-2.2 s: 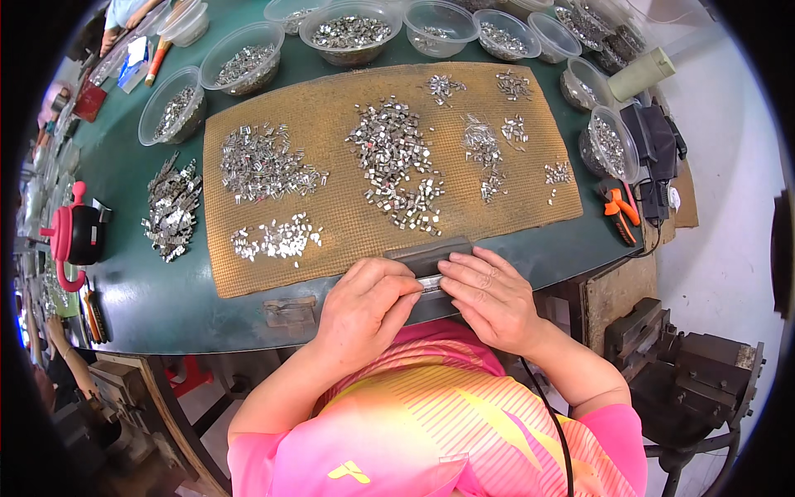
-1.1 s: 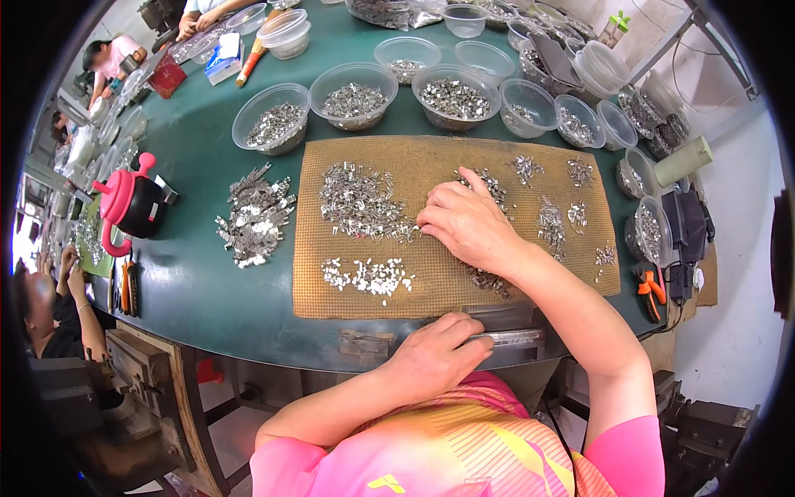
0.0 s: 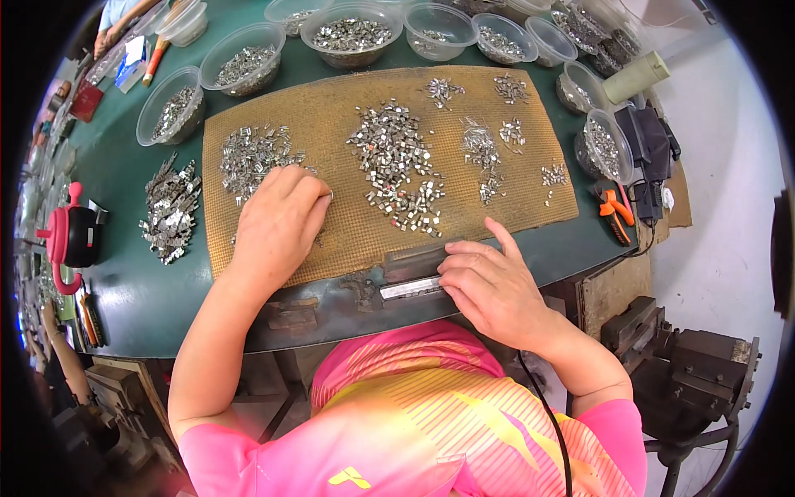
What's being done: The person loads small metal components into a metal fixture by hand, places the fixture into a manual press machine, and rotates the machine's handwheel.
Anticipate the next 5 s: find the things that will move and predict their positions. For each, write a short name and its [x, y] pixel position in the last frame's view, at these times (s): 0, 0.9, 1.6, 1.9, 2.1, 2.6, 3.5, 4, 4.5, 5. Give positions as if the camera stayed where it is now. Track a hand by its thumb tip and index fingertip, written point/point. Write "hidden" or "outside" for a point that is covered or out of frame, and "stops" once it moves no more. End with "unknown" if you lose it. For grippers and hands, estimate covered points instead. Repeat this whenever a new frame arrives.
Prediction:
small metal pin: hidden hidden [321, 209] [321, 209] [321, 209] [330, 207] [331, 245] [366, 266] [385, 272] [399, 276]
left hand: [324, 200]/[319, 194] [286, 240]/[285, 228] [290, 245]/[289, 232] [297, 247]/[299, 232] [299, 246]/[300, 229] [322, 216]/[324, 205] [325, 251]/[322, 242] [356, 273]/[361, 258] [380, 278]/[381, 261] [394, 282]/[398, 261]
right hand: [448, 289]/[447, 281] [378, 225]/[354, 208] [351, 219]/[345, 213] [379, 233]/[360, 225] [378, 228]/[359, 218] [377, 232]/[376, 223] [440, 293]/[439, 284] stops

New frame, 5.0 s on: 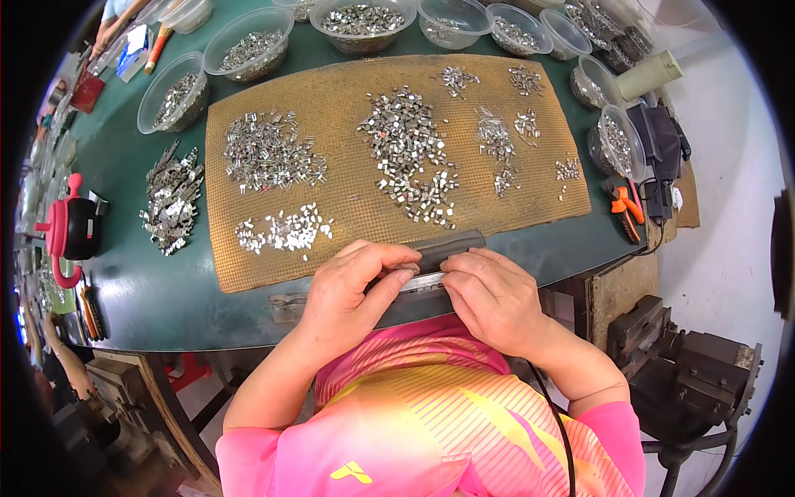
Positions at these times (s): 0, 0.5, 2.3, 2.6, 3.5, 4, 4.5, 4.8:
long dark metal fixture: [425, 283] [429, 282] [434, 283] [453, 279] [492, 283] [633, 348] [648, 365] [648, 355]
left hand: [407, 275]/[411, 254] [418, 278]/[423, 255] [399, 292]/[416, 265] [407, 306]/[438, 284] [443, 298]/[454, 267] [628, 326]/[646, 316] [649, 341]/[661, 334] [627, 375]/[636, 361]
right hand: [452, 290]/[448, 277] [461, 294]/[452, 276] [466, 293]/[457, 272] [489, 302]/[487, 265] [519, 316]/[535, 269] [606, 380]/[635, 368] [610, 384]/[652, 378] [612, 361]/[658, 356]

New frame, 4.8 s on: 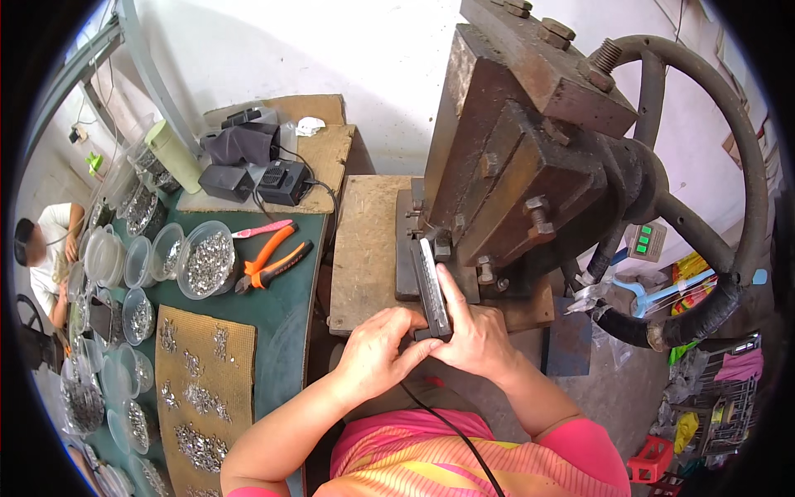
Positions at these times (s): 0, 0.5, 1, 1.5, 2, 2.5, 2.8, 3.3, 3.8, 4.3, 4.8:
long dark metal fixture: [430, 288] [427, 283] [422, 281] [428, 255] [425, 247] [433, 247] [431, 248] [435, 248] [431, 250] [434, 247] [315, 358]
black spoked press handwheel: [663, 199] [663, 199] [648, 182] [646, 182] [642, 182] [651, 196] [645, 189] [657, 198] [652, 195] [648, 182] [520, 267]
left hand: [434, 343]/[419, 327] [431, 337]/[418, 322] [428, 335]/[413, 320] [428, 284]/[416, 267] [435, 275]/[417, 232] [441, 276]/[421, 226] [439, 277]/[420, 227] [441, 278]/[422, 230] [439, 279]/[419, 230] [461, 269]/[425, 237] [309, 385]/[296, 382]
right hand: [418, 344]/[442, 264] [610, 319]/[635, 294] [695, 279]/[701, 254] [741, 226]/[729, 206] [701, 283]/[711, 267] [745, 218]/[740, 220] [698, 282]/[709, 269] [730, 245]/[729, 243] [740, 230]/[739, 227] [728, 256]/[736, 235] [620, 420]/[533, 495]

